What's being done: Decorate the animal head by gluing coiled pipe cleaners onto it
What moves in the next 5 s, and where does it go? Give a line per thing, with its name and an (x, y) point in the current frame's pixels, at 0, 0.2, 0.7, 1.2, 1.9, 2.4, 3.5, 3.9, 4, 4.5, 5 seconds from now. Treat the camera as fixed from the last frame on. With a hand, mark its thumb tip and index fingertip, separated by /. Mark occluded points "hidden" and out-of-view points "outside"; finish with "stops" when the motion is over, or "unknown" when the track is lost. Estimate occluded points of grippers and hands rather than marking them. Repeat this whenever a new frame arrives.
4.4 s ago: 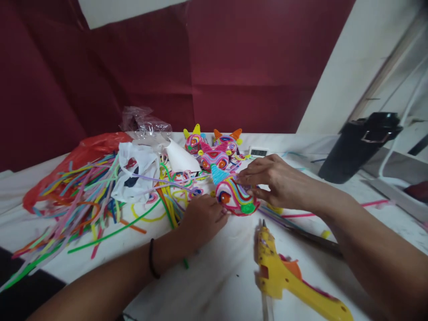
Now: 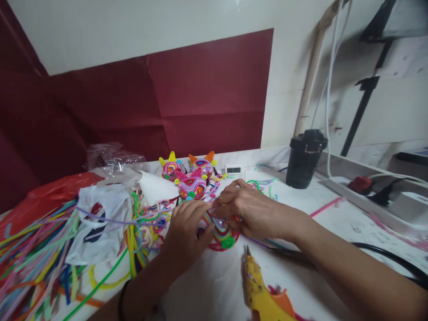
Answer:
colorful animal head with blue ears: (219, 231) (220, 231) (220, 231) (220, 231) (219, 229) (220, 228) (217, 231) (216, 229) (215, 228) (215, 227) (214, 223)
left hand: (211, 222)/(212, 209) (211, 221)/(211, 211) (213, 223)/(213, 217) (213, 224)/(212, 218) (212, 223)/(211, 218) (211, 222)/(212, 218) (210, 223)/(212, 221) (208, 225)/(212, 222) (208, 225)/(211, 222) (209, 223)/(213, 220) (210, 222)/(213, 217)
right hand: (227, 220)/(216, 224) (228, 222)/(217, 225) (227, 222)/(218, 226) (226, 222)/(218, 226) (227, 221)/(221, 217) (227, 222)/(221, 217) (222, 225)/(216, 220) (221, 225)/(214, 218) (220, 225)/(214, 219) (221, 222)/(214, 216) (224, 218)/(220, 212)

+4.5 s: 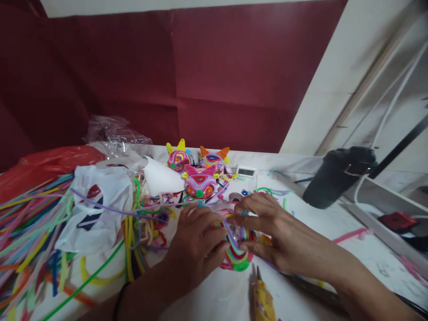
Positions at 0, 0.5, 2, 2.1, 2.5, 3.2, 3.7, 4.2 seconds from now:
colorful animal head with blue ears: (231, 245) (231, 240) (243, 236) (229, 231) (235, 235) (233, 236) (231, 240) (231, 241)
clear plastic dome: hidden hidden (407, 221) (407, 221) (319, 214) (378, 243) (359, 272) (335, 250)
right hand: (239, 241)/(230, 231) (244, 237)/(239, 228) (253, 224)/(242, 215) (277, 218)/(265, 202) (308, 233)/(294, 197) (355, 237)/(322, 207) (344, 246)/(313, 232) (307, 253)/(318, 214)

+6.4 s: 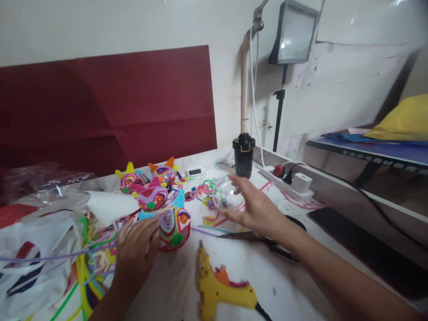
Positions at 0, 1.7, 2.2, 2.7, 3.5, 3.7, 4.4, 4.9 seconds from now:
colorful animal head with blue ears: (170, 227) (168, 234) stops
clear plastic dome: (227, 195) (250, 219) stops
left hand: (157, 233)/(161, 225) (156, 243)/(163, 231) (158, 242)/(163, 231) (157, 241)/(164, 230) stops

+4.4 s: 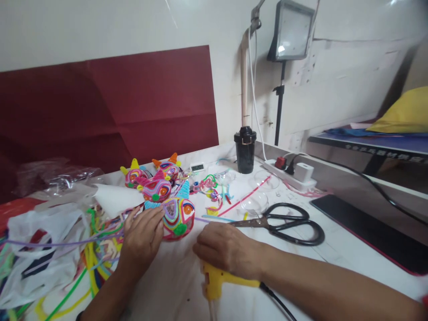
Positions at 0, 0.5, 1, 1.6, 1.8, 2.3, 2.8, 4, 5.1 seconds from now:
left hand: (160, 223)/(167, 213) (159, 224)/(167, 215) (160, 225)/(169, 215) (157, 228)/(166, 217) (156, 229)/(166, 218) (156, 229)/(164, 218) (157, 229)/(165, 218) (171, 237)/(177, 217) (177, 231)/(180, 207)
right hand: (197, 251)/(206, 256) (195, 259)/(200, 260) (196, 258)/(199, 260) (196, 251)/(199, 259) (199, 237)/(198, 251) (198, 245)/(202, 256) (198, 254)/(202, 261) (196, 260)/(201, 263) (202, 242)/(205, 259)

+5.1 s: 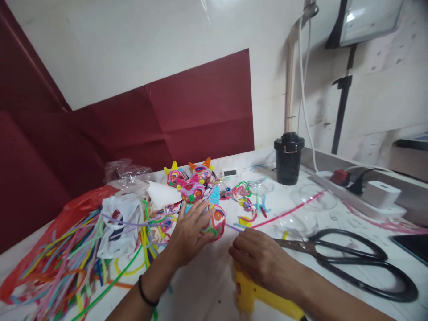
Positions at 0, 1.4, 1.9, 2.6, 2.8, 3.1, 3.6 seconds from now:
left hand: (212, 232)/(214, 210) (198, 228)/(193, 222) (204, 230)/(197, 219) (203, 230)/(200, 218) (199, 230)/(200, 218) (186, 223)/(190, 212) (184, 222)/(185, 213)
right hand: (236, 249)/(238, 265) (220, 216)/(220, 213) (227, 222)/(226, 216) (228, 236)/(229, 219) (233, 236)/(233, 217) (246, 212)/(248, 206) (248, 235)/(242, 236)

